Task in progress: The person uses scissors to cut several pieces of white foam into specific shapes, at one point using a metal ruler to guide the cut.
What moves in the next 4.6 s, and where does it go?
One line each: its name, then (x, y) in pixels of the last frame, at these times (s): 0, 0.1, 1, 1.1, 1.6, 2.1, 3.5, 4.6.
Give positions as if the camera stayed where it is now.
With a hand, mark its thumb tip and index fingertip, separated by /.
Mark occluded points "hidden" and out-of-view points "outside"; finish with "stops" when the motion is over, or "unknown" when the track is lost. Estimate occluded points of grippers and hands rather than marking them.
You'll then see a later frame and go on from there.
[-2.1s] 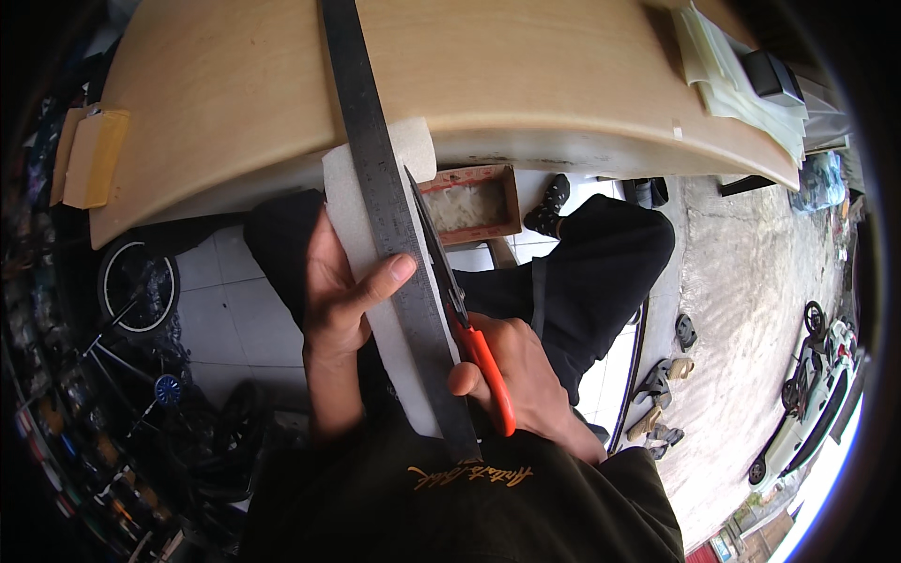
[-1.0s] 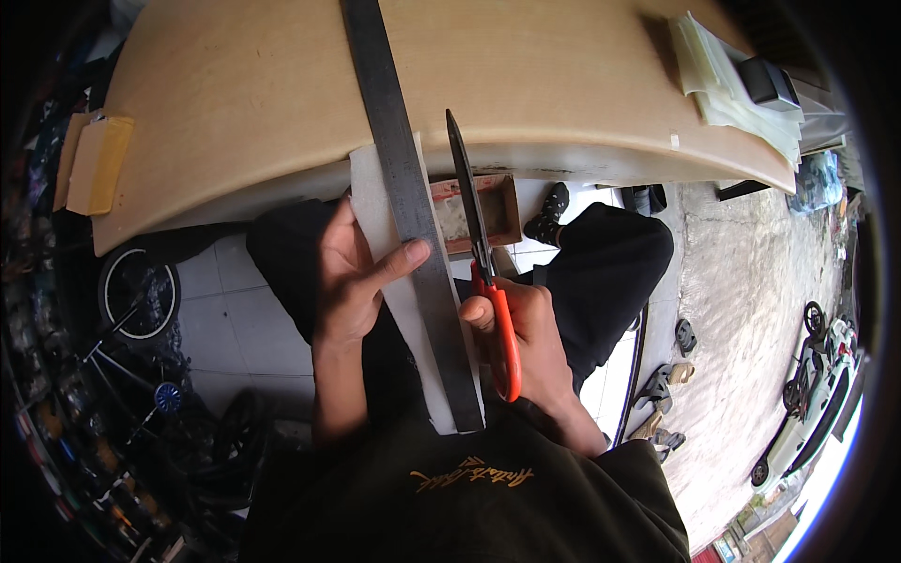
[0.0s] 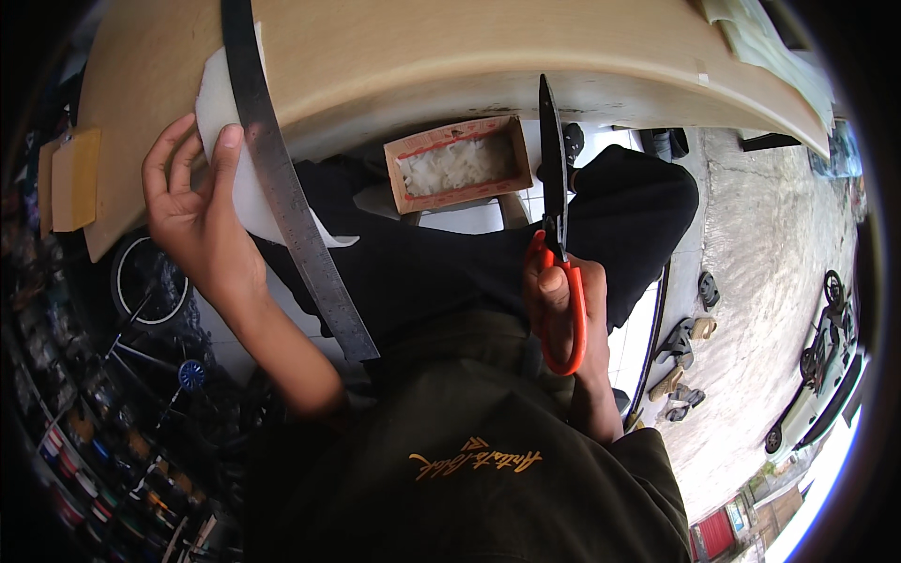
orange-handled scissors: (558, 239) (554, 241) (492, 252) (511, 232) (469, 117) (567, 202) (630, 211) (551, 241)
long metal ruler: (276, 176) (274, 175) (300, 126) (297, 101) (250, 47) (297, 129) stops
white foam strip: (245, 180) (246, 186) (278, 174) (272, 190) (253, 259) (459, 308) (492, 196) (383, 273)
left hand: (232, 129)/(196, 119) (228, 142)/(190, 132) (247, 151)/(209, 147) (240, 171)/(204, 165) (222, 250)/(222, 235) (425, 294)/(420, 267) (399, 167)/(411, 162) (415, 171)/(416, 176)
right hand: (540, 281)/(541, 303) (537, 283)/(540, 304) (411, 320)/(426, 313) (422, 299)/(436, 295) (363, 183)/(386, 181) (517, 251)/(516, 234) (575, 214)/(583, 228) (535, 278)/(539, 271)

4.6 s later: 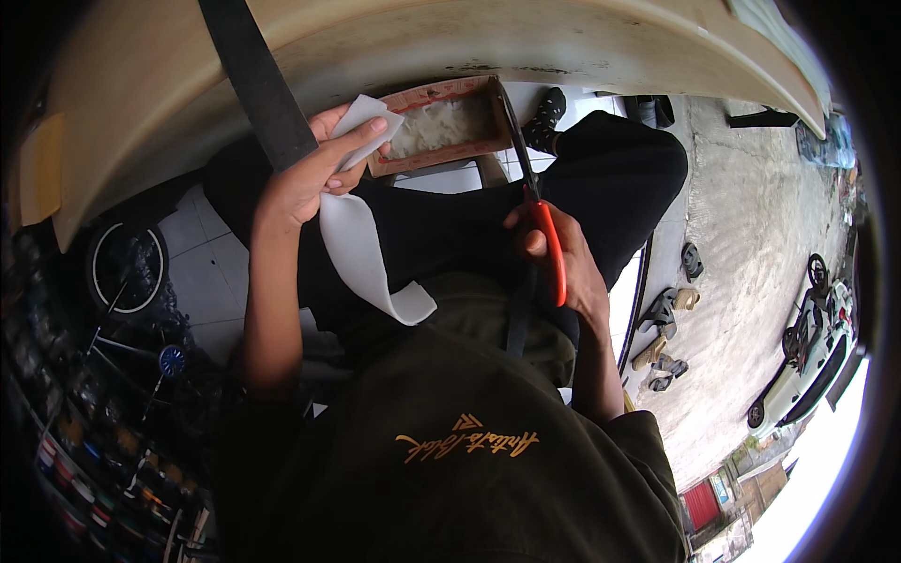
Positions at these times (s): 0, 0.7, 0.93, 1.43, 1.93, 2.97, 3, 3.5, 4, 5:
orange-handled scissors: (534, 194) (457, 136) (457, 140) (462, 136) (464, 137) (464, 137) (464, 137) (466, 144) (466, 141) (473, 140)
white foam strip: (351, 232) (444, 184) (445, 186) (447, 189) (448, 188) (419, 175) (419, 176) (420, 177) (419, 176) (425, 170)
left hand: (383, 121)/(384, 128) (421, 109)/(420, 110) (424, 116)/(423, 118) (439, 121)/(439, 122) (440, 121)/(440, 124) (430, 120)/(432, 119) (431, 120)/(431, 119) (434, 129)/(432, 134) (443, 133)/(441, 136) (431, 122)/(429, 117)
right hand: (517, 232)/(521, 228) (450, 157)/(468, 158) (461, 158)/(456, 150) (456, 150)/(468, 165) (457, 154)/(486, 164) (457, 149)/(481, 167) (457, 149)/(481, 167) (460, 155)/(472, 162) (460, 148)/(479, 168) (466, 151)/(481, 164)

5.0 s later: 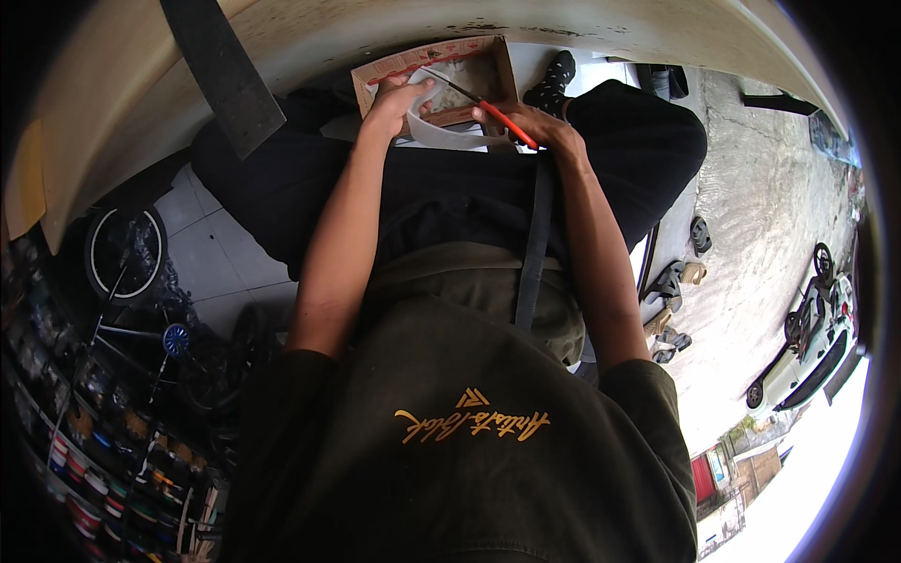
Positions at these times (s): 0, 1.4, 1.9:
right hand: (473, 114)/(488, 128) (468, 115)/(487, 127) (471, 109)/(508, 138)

